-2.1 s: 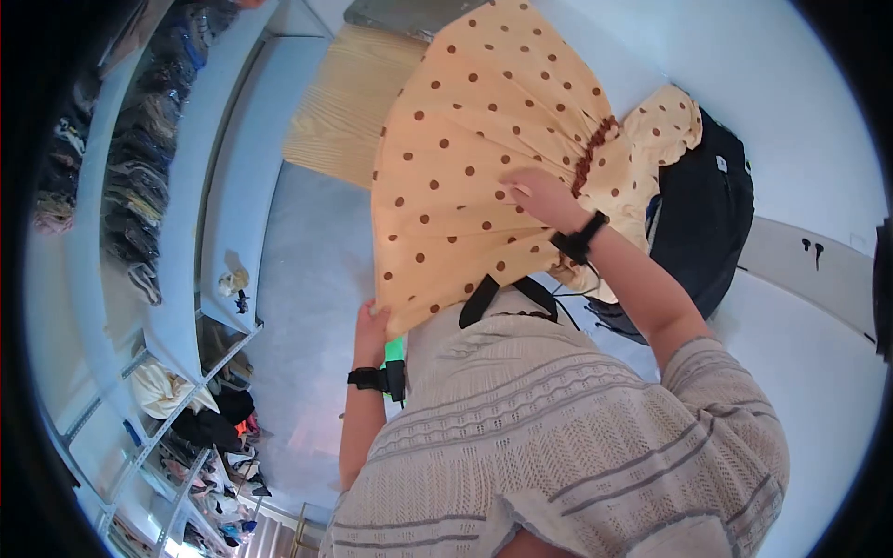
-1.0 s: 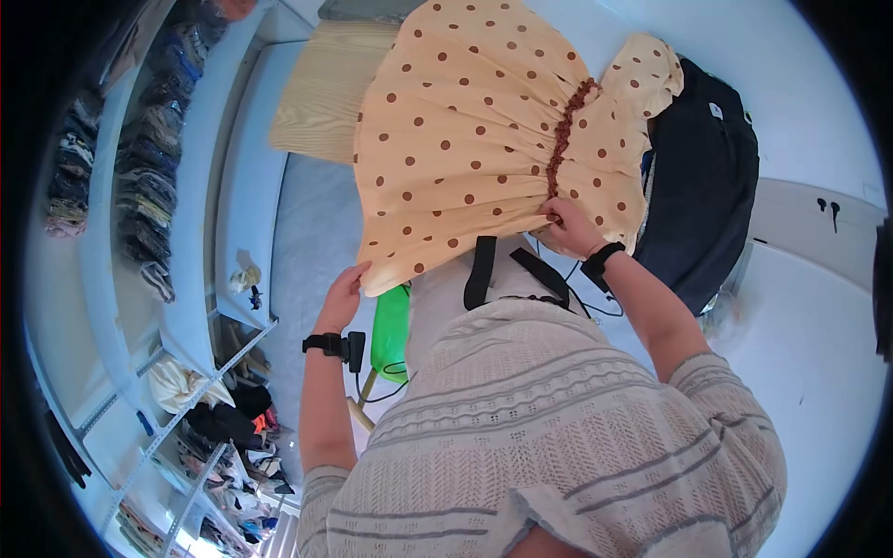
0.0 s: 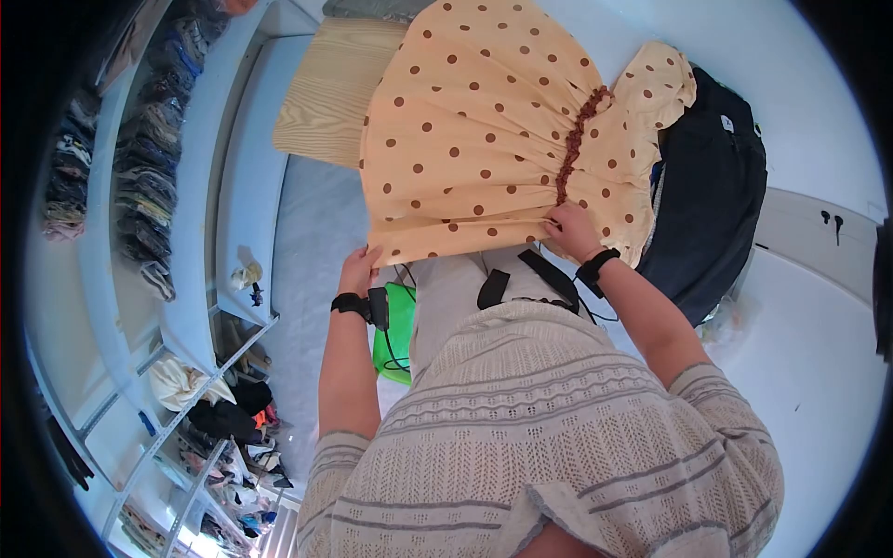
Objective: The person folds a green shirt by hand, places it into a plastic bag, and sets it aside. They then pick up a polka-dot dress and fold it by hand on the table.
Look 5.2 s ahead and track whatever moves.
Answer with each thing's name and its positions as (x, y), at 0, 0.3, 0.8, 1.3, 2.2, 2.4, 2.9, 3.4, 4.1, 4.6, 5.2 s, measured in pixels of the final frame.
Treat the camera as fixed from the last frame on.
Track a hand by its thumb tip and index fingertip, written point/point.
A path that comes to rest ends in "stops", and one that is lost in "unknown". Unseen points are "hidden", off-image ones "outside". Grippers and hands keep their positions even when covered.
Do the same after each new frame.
peach polka-dot dress: (516, 141) (514, 143) (520, 134) (517, 122) (525, 118) (528, 128) (527, 126) (519, 125) (511, 130) stops
left hand: (380, 247)/(382, 251) (380, 258)/(383, 259) (378, 260)/(382, 256) (374, 261)/(376, 249) (348, 214)/(349, 208) (348, 221)/(350, 217) (347, 217)/(345, 204) (350, 202)/(355, 192) (354, 158)/(361, 160) (348, 153)/(352, 145) (347, 189)/(349, 181)
right hand: (544, 225)/(549, 220) (546, 229)/(551, 223) (546, 226)/(550, 208) (569, 46)/(584, 38) (634, 100)/(635, 91) (643, 213)/(643, 206) (513, 236)/(507, 226) (526, 232)/(528, 216) (454, 238)/(449, 223) (446, 223)/(450, 213) (497, 231)/(500, 213)

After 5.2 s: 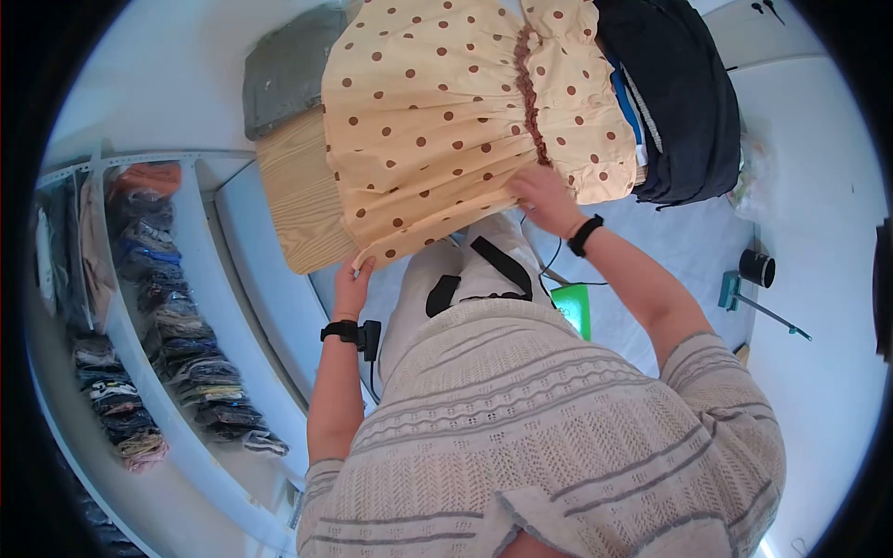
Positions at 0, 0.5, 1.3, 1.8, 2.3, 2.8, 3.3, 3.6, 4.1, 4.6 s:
peach polka-dot dress: (472, 112) (474, 107) (471, 112) (469, 119) (464, 110) (466, 90) (462, 86) (463, 92) (468, 91) (473, 102)
left hand: (372, 259)/(369, 251) (365, 242)/(368, 245) (370, 243)/(365, 249) (368, 268)/(357, 247) (369, 254)/(370, 242) (353, 178)/(355, 182) (353, 157)/(354, 156) (356, 159)/(353, 164) (351, 174)/(352, 177) (353, 178)/(351, 178)
right hand: (521, 202)/(512, 185) (543, 179)/(543, 175) (523, 189)/(523, 179) (483, 225)/(468, 215) (499, 209)/(484, 190) (541, 159)/(539, 158) (538, 146)/(538, 144) (536, 147)/(537, 146) (535, 153)/(535, 152) (615, 199)/(630, 186)

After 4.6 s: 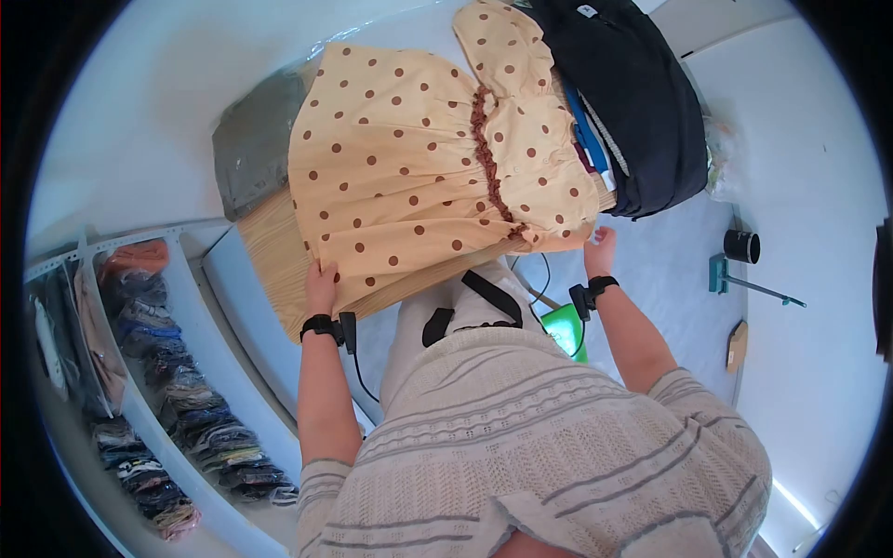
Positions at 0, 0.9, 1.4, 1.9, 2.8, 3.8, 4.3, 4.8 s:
peach polka-dot dress: (435, 170) (437, 159) (436, 160) (436, 159) (442, 159) (434, 155) (423, 163) (411, 167)
left hand: (334, 262)/(331, 260) (320, 259)/(318, 257) (322, 256)/(325, 259) (312, 237)/(294, 233) (413, 207)/(402, 192) (410, 203)/(398, 182) (368, 281)/(351, 254) (352, 278)/(335, 253)
right hand: (586, 241)/(599, 225) (604, 154)/(586, 155) (530, 217)/(522, 216) (515, 160)/(501, 156) (570, 197)/(563, 184) (517, 209)/(503, 179) (453, 232)/(434, 209) (439, 250)/(421, 214)

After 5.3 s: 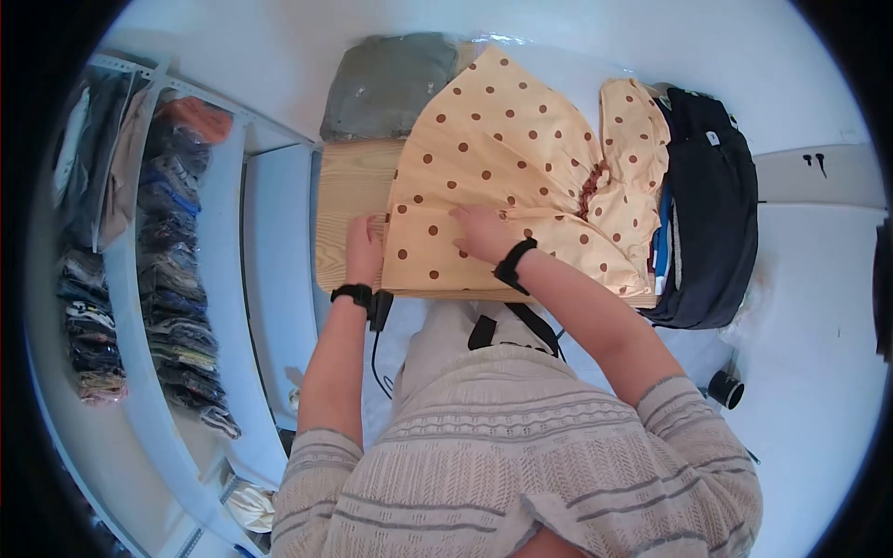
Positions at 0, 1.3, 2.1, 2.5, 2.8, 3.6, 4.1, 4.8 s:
peach polka-dot dress: (525, 191) (512, 180) (515, 181) (513, 176) (528, 174) (549, 173) (547, 177) (542, 192)
left hand: (374, 231)/(375, 217) (388, 239)/(388, 243) (373, 229)/(366, 229) (434, 251)/(434, 237) (431, 203)/(430, 199) (470, 65)/(471, 57) (444, 79)/(450, 73) (442, 95)/(453, 86)
right hand: (456, 240)/(453, 216) (472, 191)/(479, 190) (520, 217)/(524, 193) (450, 184)/(451, 167) (544, 157)/(544, 145) (590, 173)/(597, 165) (596, 172)/(592, 167) (582, 178)/(588, 169)

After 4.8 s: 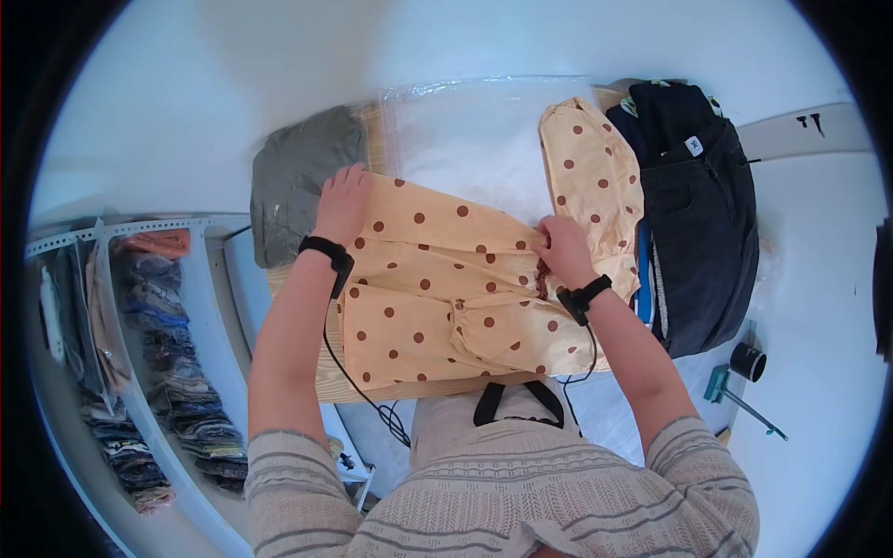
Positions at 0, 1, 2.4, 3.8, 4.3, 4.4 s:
peach polka-dot dress: (488, 282) (484, 319) (484, 339) (480, 344) stops
left hand: (355, 198)/(365, 180) (348, 291)/(357, 287) (353, 312)/(357, 312) (361, 363)/(362, 361) (371, 365)/(373, 354) (372, 366)/(373, 354)
right hand: (535, 246)/(542, 232) (546, 291)/(540, 287) (542, 386)/(537, 363) (533, 329)/(526, 326) (494, 378)/(481, 360) (484, 381)/(469, 361)

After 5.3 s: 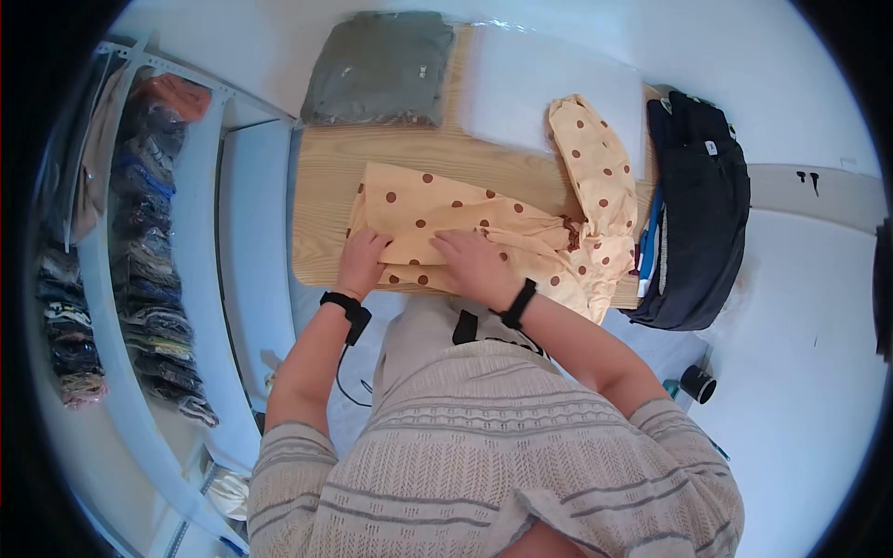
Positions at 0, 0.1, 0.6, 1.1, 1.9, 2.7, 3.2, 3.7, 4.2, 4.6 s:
peach polka-dot dress: (500, 241) (499, 240) (480, 242) (493, 242) (506, 236) (510, 236) (512, 234) (520, 231) (524, 227) (550, 237)
left hand: (382, 258)/(392, 243) (379, 259)/(381, 244) (432, 275)/(431, 251) (411, 295)/(417, 281) (401, 215)/(389, 184) (407, 183)/(409, 159) (442, 265)/(454, 233) (432, 266)/(446, 233) (433, 268)/(448, 231) (587, 280)/(622, 216)
right hand: (451, 269)/(437, 241) (438, 261)/(425, 235) (428, 248)/(412, 222) (412, 260)/(407, 233) (585, 215)/(594, 219) (539, 213)/(542, 203) (488, 277)/(489, 237) (604, 173)/(617, 159) (627, 181)/(623, 176) (635, 292)/(631, 288)

